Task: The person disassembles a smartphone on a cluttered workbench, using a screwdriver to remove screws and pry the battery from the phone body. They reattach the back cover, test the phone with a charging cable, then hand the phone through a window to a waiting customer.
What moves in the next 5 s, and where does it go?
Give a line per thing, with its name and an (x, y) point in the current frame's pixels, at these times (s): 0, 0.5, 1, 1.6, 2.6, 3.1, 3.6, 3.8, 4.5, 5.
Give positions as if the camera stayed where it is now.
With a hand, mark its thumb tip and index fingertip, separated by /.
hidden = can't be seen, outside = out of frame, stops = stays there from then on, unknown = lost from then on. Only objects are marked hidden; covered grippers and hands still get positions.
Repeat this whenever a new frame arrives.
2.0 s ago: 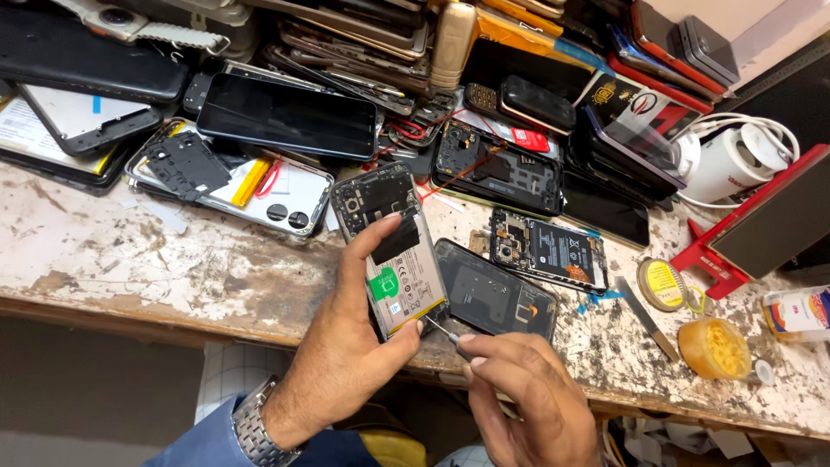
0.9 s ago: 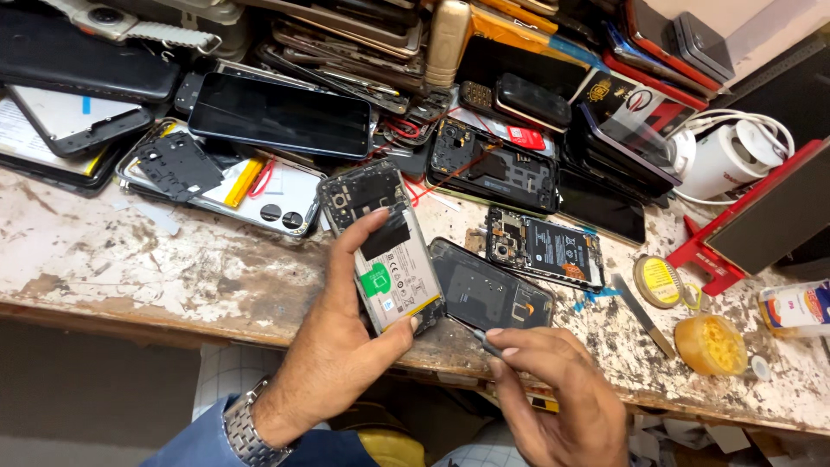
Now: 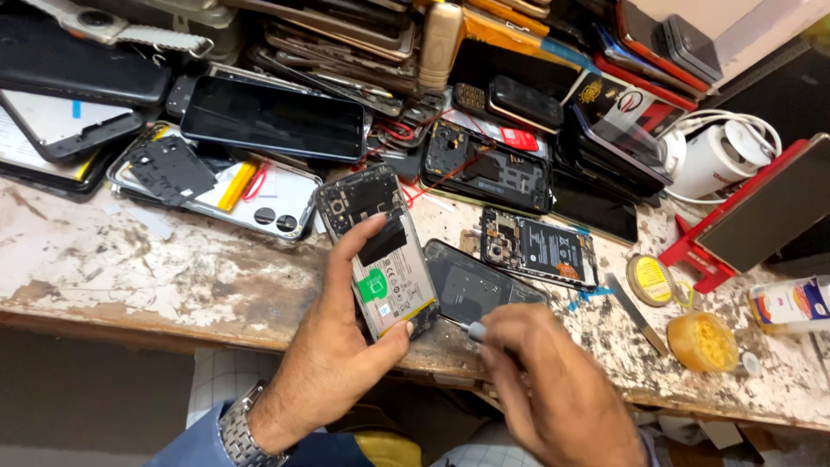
opened smartphone with silver battery and green sticker: (379, 254) (379, 257) (374, 254) (371, 254) (372, 260) (359, 260) (367, 287) (372, 289) (403, 302) (378, 294)
silver precision screwdriver: (490, 337) (491, 335) (491, 339) (492, 344) (499, 338) (592, 319) (537, 309) (532, 304) (507, 338) (465, 341)
left hand: (403, 329)/(374, 217) (403, 327)/(370, 216) (402, 327)/(369, 217) (400, 327)/(364, 218) (394, 330)/(363, 219) (388, 334)/(351, 227) (396, 330)/(377, 260) (398, 332)/(393, 281) (421, 328)/(424, 322) (382, 298)/(394, 304)
right hand: (481, 356)/(490, 329) (497, 336)/(500, 294) (476, 364)/(473, 330) (477, 368)/(479, 330) (478, 335)/(491, 297) (574, 321)/(616, 311) (518, 306)/(542, 295) (515, 302)/(538, 290) (489, 347)/(525, 329) (458, 345)/(498, 340)

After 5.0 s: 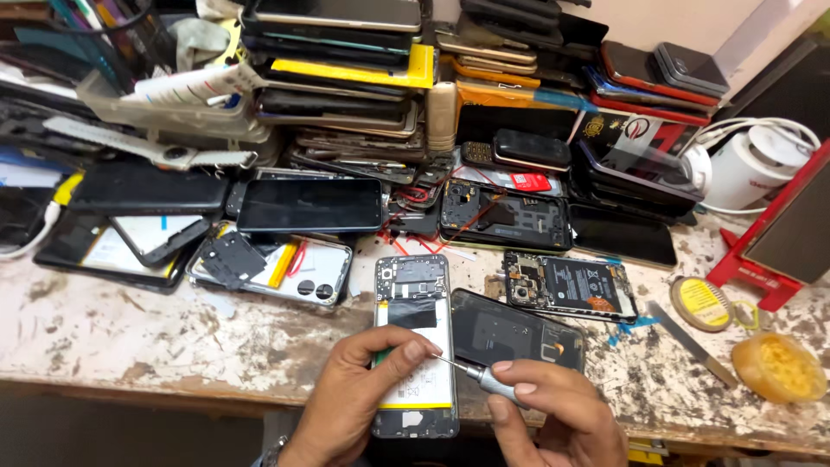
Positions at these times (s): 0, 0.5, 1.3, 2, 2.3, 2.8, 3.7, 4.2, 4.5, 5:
opened smartphone with silver battery and green sticker: (415, 346) (414, 348) (415, 347) (386, 325) (388, 326) (396, 323) (393, 320) (389, 322) (371, 320) (370, 313)
silver precision screwdriver: (501, 387) (494, 383) (509, 383) (476, 441) (462, 434) (467, 429) (466, 424) (466, 415) (454, 419) (454, 414)
left hand: (418, 350)/(431, 355) (413, 354)/(427, 358) (408, 342)/(403, 287) (379, 314)/(417, 273) (391, 322)/(405, 274) (404, 323)/(408, 274) (405, 321)/(404, 270) (399, 320)/(401, 270) (384, 317)/(386, 268) (386, 316)/(388, 268)
right hand: (496, 391)/(532, 383) (482, 387)/(516, 379) (505, 389)/(547, 379) (478, 450)/(509, 439) (455, 444)/(485, 434) (467, 452)/(459, 410) (471, 436)/(479, 396) (470, 438)/(471, 395) (453, 439)/(460, 399) (434, 428)/(443, 393)

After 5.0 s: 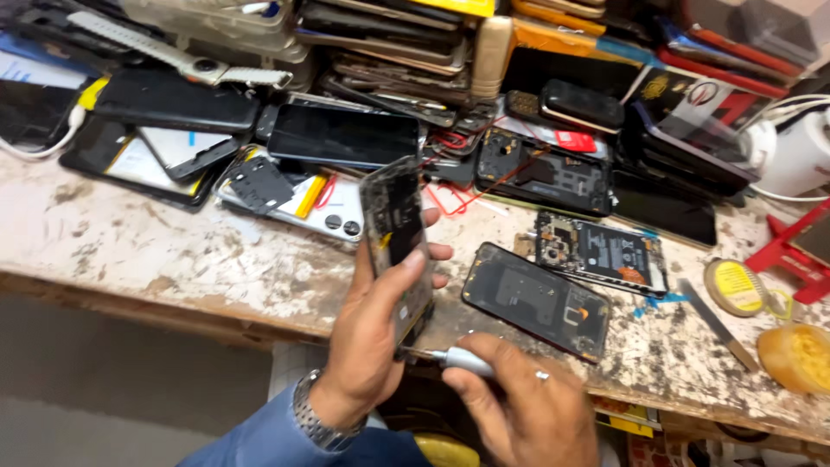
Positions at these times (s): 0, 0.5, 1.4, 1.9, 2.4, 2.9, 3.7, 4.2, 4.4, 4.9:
opened smartphone with silver battery and green sticker: (397, 256) (395, 270) (397, 268) (408, 291) (430, 317) (444, 324) (448, 328) (452, 330) (460, 335) (464, 336)
silver precision screwdriver: (469, 363) (470, 379) (458, 381) (602, 317) (594, 309) (584, 321) (542, 341) (556, 338) (530, 324) (512, 315)
left hand: (413, 260)/(418, 212) (409, 275)/(411, 225) (409, 273)/(411, 223) (407, 271)/(419, 234) (435, 301)/(408, 228) (463, 317)/(472, 296) (460, 317)/(467, 316) (460, 310)/(442, 234) (460, 323)/(431, 231) (467, 326)/(439, 233)
right hand: (448, 374)/(461, 342) (439, 387)/(494, 339) (445, 390)/(458, 371) (585, 317)/(602, 298) (579, 311)/(592, 293) (573, 329)/(601, 312) (529, 344)/(554, 327) (545, 342)/(568, 326) (526, 333)/(551, 316) (502, 323)/(517, 303)

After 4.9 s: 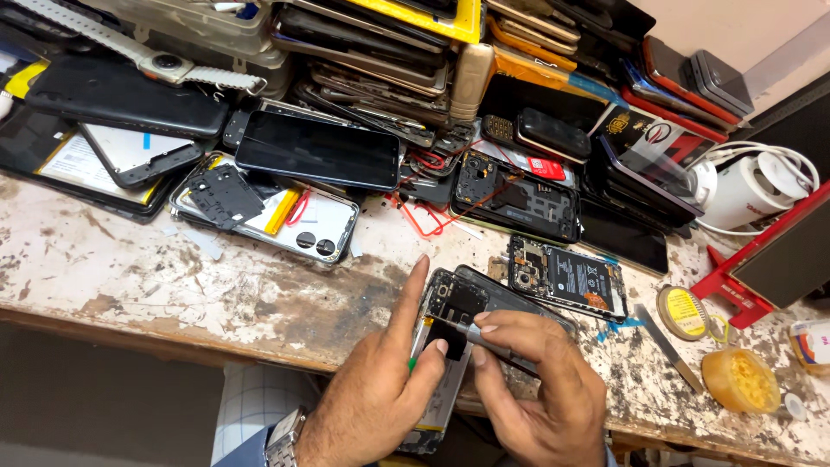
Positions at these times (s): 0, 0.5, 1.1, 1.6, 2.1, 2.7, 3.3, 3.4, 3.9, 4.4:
silver precision screwdriver: (488, 341) (476, 339) (477, 338) (481, 337) (486, 329) (482, 326) hidden hidden hidden hidden
right hand: (476, 349)/(494, 330) (484, 371)/(466, 327) (489, 362)/(474, 331) (489, 366)/(498, 312) (492, 356)/(522, 334) (493, 348)/(512, 326) (480, 363)/(460, 315) (476, 352)/(464, 305) (471, 366)/(452, 328) (454, 349)/(449, 314)

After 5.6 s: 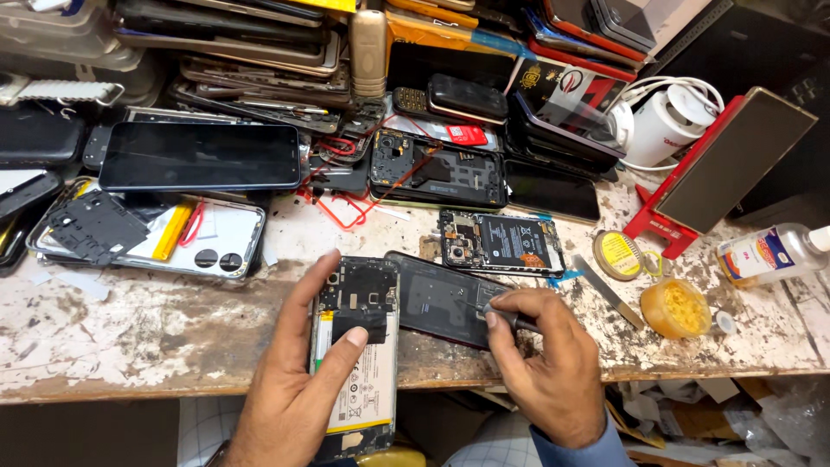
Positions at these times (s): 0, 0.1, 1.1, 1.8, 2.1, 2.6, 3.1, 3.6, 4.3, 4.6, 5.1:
opened smartphone with silver battery and green sticker: (355, 357) (355, 357) (368, 352) (367, 347) (368, 347) (368, 348) (368, 349) (374, 356) (376, 355) (377, 358) (374, 349)
silver precision screwdriver: (511, 319) (516, 316) (512, 328) (460, 340) (464, 344) (466, 345) (461, 345) (497, 305) (486, 302) (480, 302) hidden
left hand: (357, 338)/(335, 260) (359, 338)/(345, 268) (384, 336)/(393, 305) (385, 330)/(392, 323) (384, 332)/(390, 325) (386, 333)/(390, 327) (389, 336)/(390, 326) (389, 346)/(390, 342) (393, 346)/(392, 343) (394, 352)/(395, 348) (389, 345)/(389, 339)
right hand: (493, 320)/(509, 302) (501, 317)/(518, 301) (504, 329)/(539, 314) (452, 342)/(483, 327) (453, 346)/(480, 332) (457, 348)/(487, 336) (452, 349)/(478, 336) (490, 310)/(515, 294) (475, 306)/(497, 288) (458, 307)/(466, 286) (446, 293)/(441, 257)

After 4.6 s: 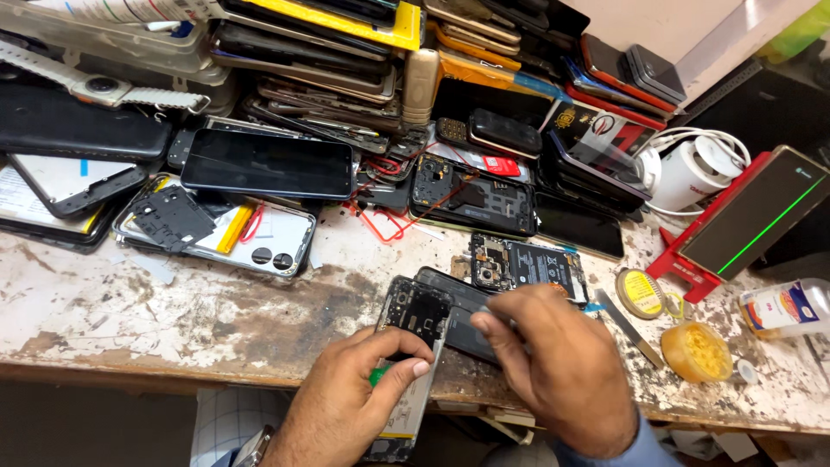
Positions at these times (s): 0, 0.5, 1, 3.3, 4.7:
opened smartphone with silver battery and green sticker: (401, 368) (398, 360) (394, 360) (386, 308) (377, 347)
silver precision screwdriver: (508, 322) hidden hidden hidden (463, 344)
left hand: (418, 364)/(418, 361) (413, 357)/(412, 352) (410, 352)/(409, 348) (384, 287)/(398, 292) (382, 312)/(399, 319)
right hand: (486, 325)/(497, 305) (477, 310)/(477, 275) (473, 325)/(466, 292) unknown

